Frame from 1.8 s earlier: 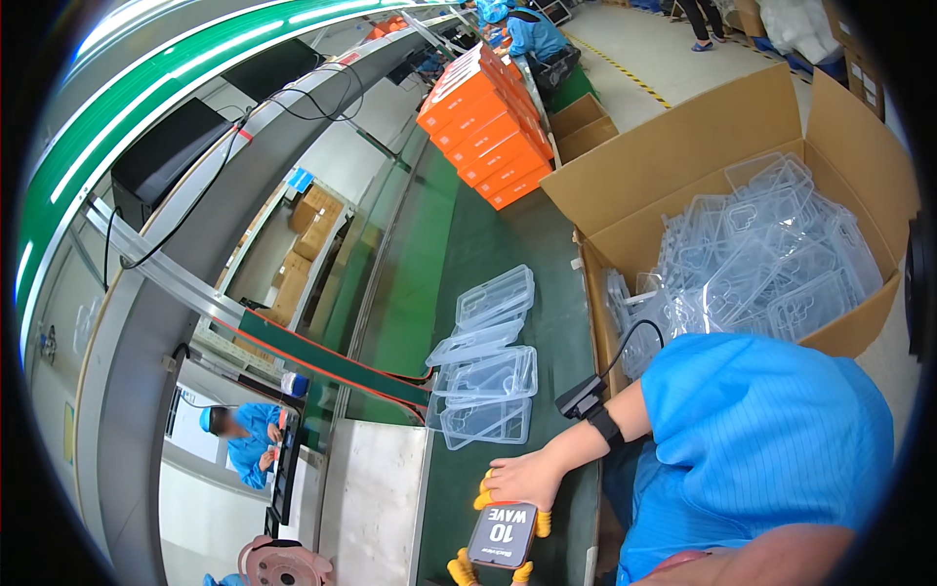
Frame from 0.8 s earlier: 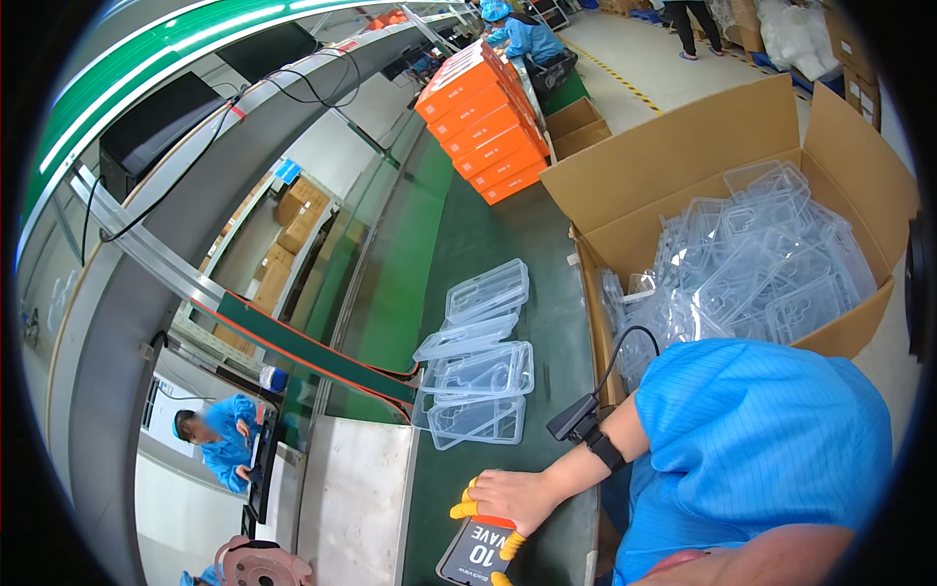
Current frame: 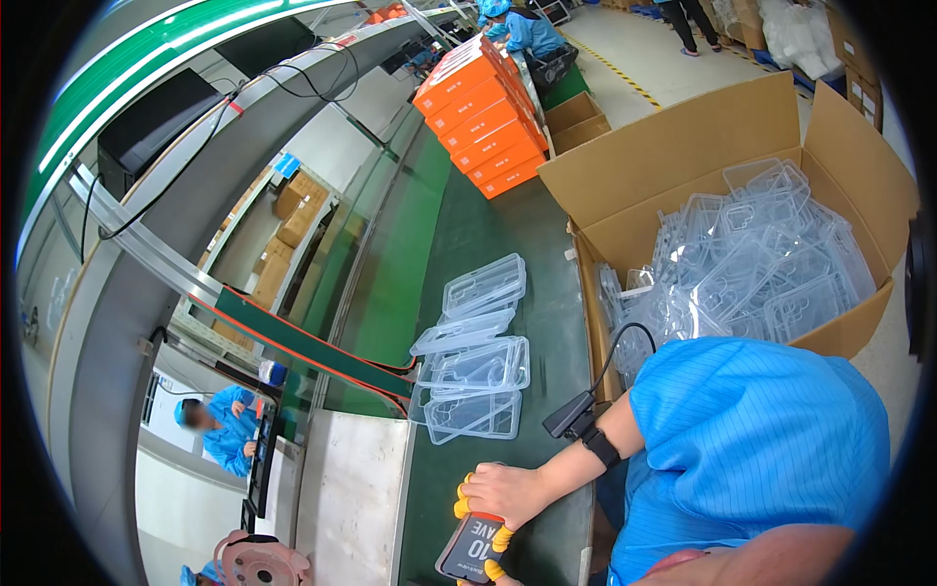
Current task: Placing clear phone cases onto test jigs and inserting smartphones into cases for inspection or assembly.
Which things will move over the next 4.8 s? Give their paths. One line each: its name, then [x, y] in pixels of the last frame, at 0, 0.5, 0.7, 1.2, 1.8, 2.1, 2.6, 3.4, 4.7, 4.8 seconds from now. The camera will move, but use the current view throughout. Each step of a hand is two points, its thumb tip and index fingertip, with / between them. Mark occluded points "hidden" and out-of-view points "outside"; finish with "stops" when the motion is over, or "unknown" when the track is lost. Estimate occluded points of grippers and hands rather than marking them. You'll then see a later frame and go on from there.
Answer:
orange smartphone with WAVE 10 screen film: [476, 541] [477, 540] [477, 540] [472, 543] [481, 542] [478, 536] [478, 530] outside outside outside
black foam tray: hidden hidden hidden hidden hidden hidden outside outside [391, 548] [385, 542]
clear phone case: [474, 544] [474, 542] [473, 542] [470, 546] [479, 544] [477, 538] [479, 528] outside hidden hidden
left hand: [488, 558]/[462, 571] [490, 556]/[463, 566] [490, 558]/[465, 566] [477, 559]/[460, 568] [528, 535]/[517, 530] [531, 536]/[528, 538] [531, 543]/[516, 538] unknown
right hand: [497, 524]/[475, 507] [495, 520]/[474, 507] [494, 520]/[474, 509] [489, 523]/[471, 511] [496, 557]/[478, 536] [490, 551]/[469, 531] [494, 553]/[476, 531] [495, 510]/[500, 492] [409, 456]/[403, 430] [407, 457]/[396, 430]

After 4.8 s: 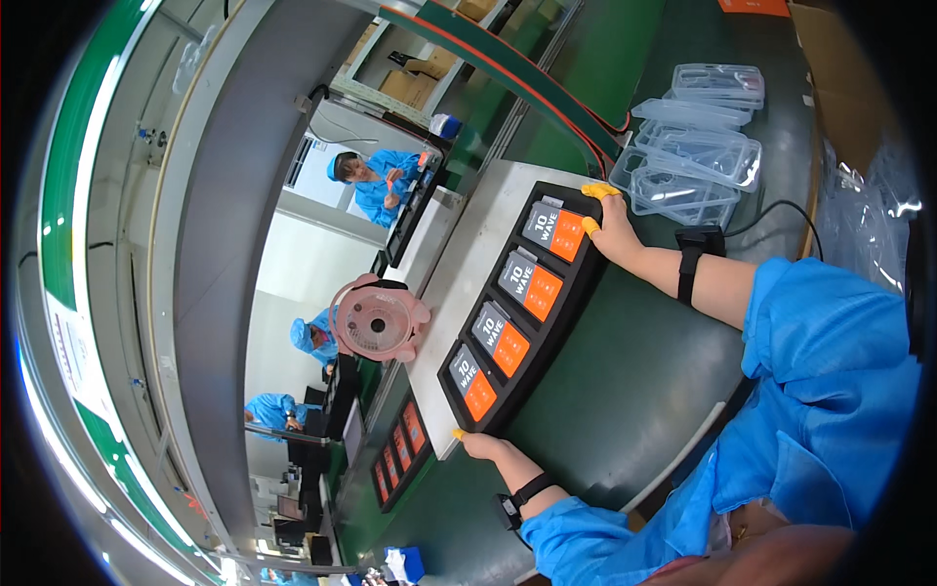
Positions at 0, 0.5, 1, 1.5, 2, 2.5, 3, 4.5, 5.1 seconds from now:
black foam tray: [401, 451] [401, 451] [396, 446] [395, 451] [394, 460] [434, 495] [527, 480] [535, 465] [535, 465]
orange smartphone with WAVE 10 screen film: [414, 428] [414, 428] [414, 428] [414, 428] [414, 428] [414, 428] [414, 428] [414, 428] [554, 414]
left hand: [458, 427]/[463, 424] [431, 433]/[427, 435] [429, 449]/[417, 441] [421, 445]/[417, 443] [390, 480]/[395, 476] [439, 547]/[456, 542] [596, 478]/[589, 497] [591, 413]/[570, 438] [554, 427]/[543, 430]
right hand: [588, 224]/[588, 191] [596, 384]/[584, 372] [566, 347]/[559, 329] [574, 337]/[562, 321] [576, 343]/[565, 324] [564, 339]/[564, 326] [609, 370]/[605, 356] [694, 341]/[705, 322] [704, 353]/[716, 332]

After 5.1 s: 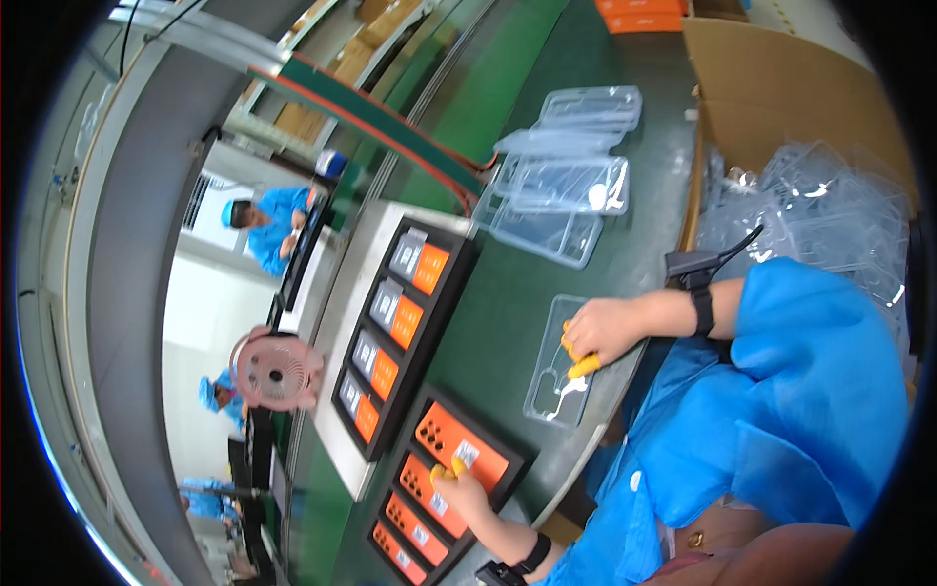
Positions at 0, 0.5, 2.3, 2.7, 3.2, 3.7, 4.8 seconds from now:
orange smartphone with WAVE 10 screen film: [461, 447] [469, 426] [516, 392] [489, 447] [470, 439] [454, 449] [462, 447]
orange smartphone with WAVE 10 screen film: [432, 495] [432, 495] [432, 495] [432, 495] [432, 495] [432, 495] [412, 504]
clear phone case: [564, 362] [565, 370] [517, 394] [490, 446] [470, 439] [454, 450] hidden
clear phone case: hidden hidden hidden hidden hidden [518, 237] [551, 359]
left hand: [451, 463]/[443, 467] [468, 443]/[463, 435] [513, 430]/[503, 426] [566, 434]/[538, 417] [516, 469]/[510, 453] [449, 486]/[458, 476] [440, 515]/[431, 525]
right hand: [578, 380]/[590, 357] [523, 385]/[508, 359] [541, 389]/[512, 340] [522, 446]/[517, 407] [538, 427]/[529, 382] [554, 263]/[565, 248] [583, 357]/[577, 337]

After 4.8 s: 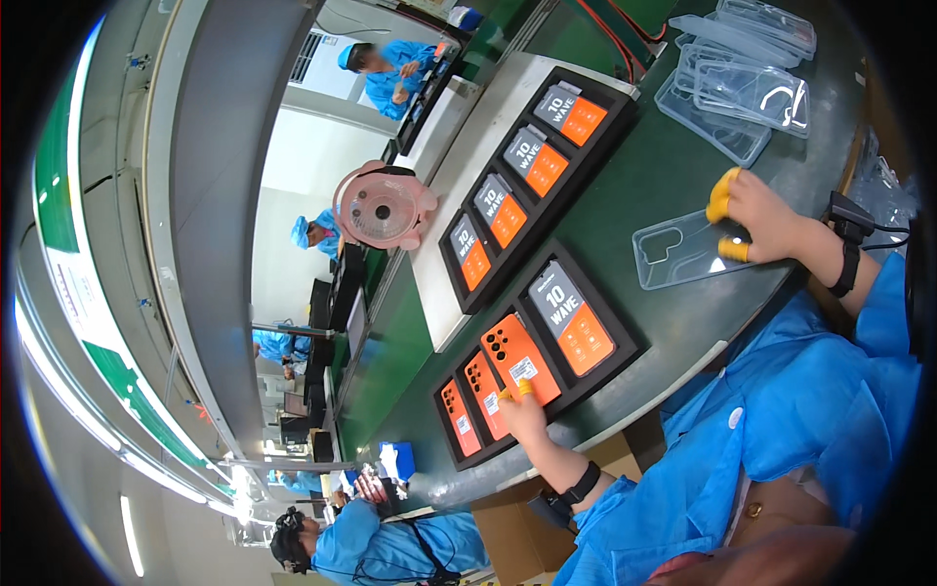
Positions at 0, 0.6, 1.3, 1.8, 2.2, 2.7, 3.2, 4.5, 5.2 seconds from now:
orange smartphone with WAVE 10 screen film: [520, 360] [606, 286] [710, 258] [697, 255] [667, 279] [674, 295] [672, 290] [618, 283] [545, 357]
clear phone case: [694, 248] [689, 257] [701, 240] [696, 256] [665, 275] [670, 290] [662, 289] [612, 279] hidden
left hand: [520, 383]/[506, 391] [623, 315]/[615, 293] [683, 309]/[651, 266] [685, 302]/[637, 277] [669, 318]/[643, 299] [649, 331]/[633, 323] [651, 337]/[628, 302] [613, 339]/[616, 314] [506, 379]/[491, 391]
right hand: [726, 258]/[727, 234] [697, 240]/[676, 205] [740, 276]/[720, 231] [732, 282]/[685, 210] [691, 293]/[659, 213] [701, 296]/[688, 251] [692, 311]/[690, 266] [702, 252]/[679, 220] [744, 104]/[737, 90]

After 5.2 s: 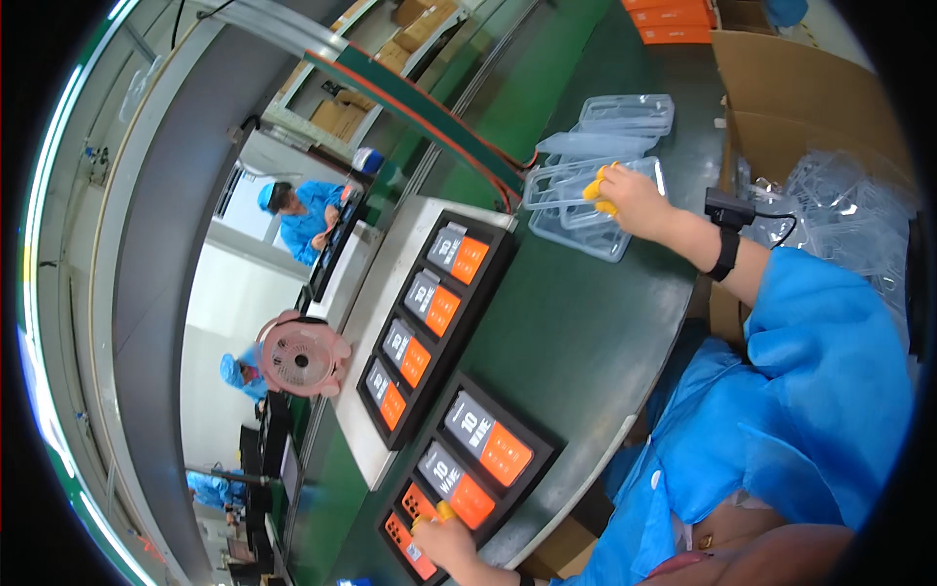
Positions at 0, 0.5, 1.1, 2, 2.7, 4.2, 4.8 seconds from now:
orange smartphone with WAVE 10 screen film: [425, 514] [454, 468] [500, 391] [576, 370] [555, 375] [560, 381] [554, 350]
clear phone case: [574, 185] [583, 364] [587, 360] [574, 372] [555, 378] [562, 380] [556, 350]
left hand: [443, 509]/[432, 522] [440, 487]/[419, 487] [495, 421]/[487, 412] [588, 416]/[541, 391] [565, 408]/[530, 388] [615, 392]/[588, 369] [602, 377]/[592, 380]
right hand: [603, 210]/[594, 200] [602, 380]/[604, 359] [511, 394]/[506, 377] [609, 370]/[553, 343] [588, 388]/[551, 324] [581, 389]/[572, 354] [573, 363]/[573, 338]

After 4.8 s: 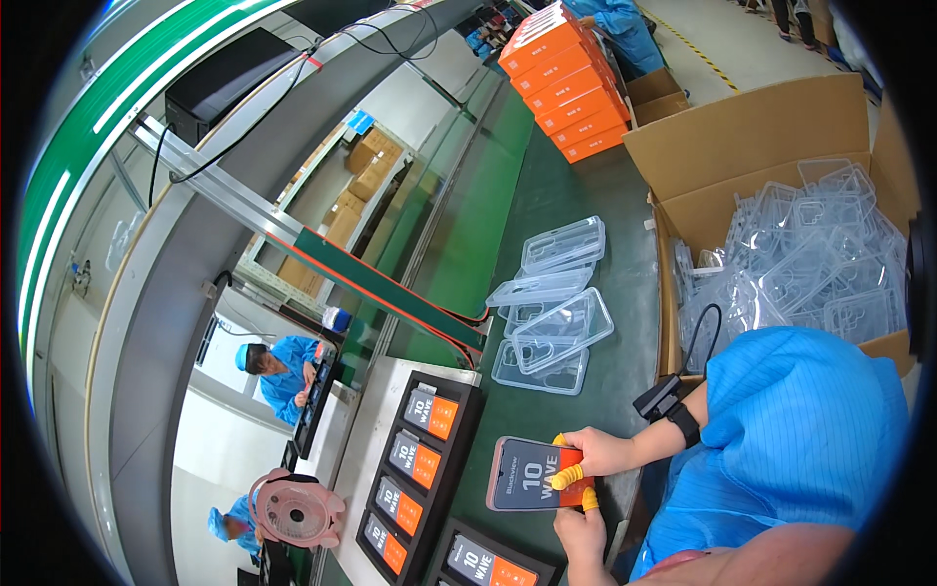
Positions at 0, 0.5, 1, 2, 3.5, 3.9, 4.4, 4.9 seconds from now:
orange smartphone with WAVE 10 screen film: [539, 476] [534, 472] [534, 474] outside stops
clear phone case: [539, 476] [534, 472] [534, 474] outside hidden hidden hidden hidden
clear phone case: [562, 331] [562, 331] [562, 331] [562, 331] [549, 335] [520, 330] [550, 469] [568, 481]
left hand: [590, 488]/[582, 492] [586, 488]/[576, 488] [590, 492]/[581, 488] outside outside outside outside outside
right hand: [556, 485]/[553, 462] [552, 482]/[549, 462] [554, 480]/[552, 467] [552, 505]/[551, 486] [574, 351]/[548, 304] [556, 352]/[531, 292] [601, 459]/[548, 415] [574, 465]/[571, 462]

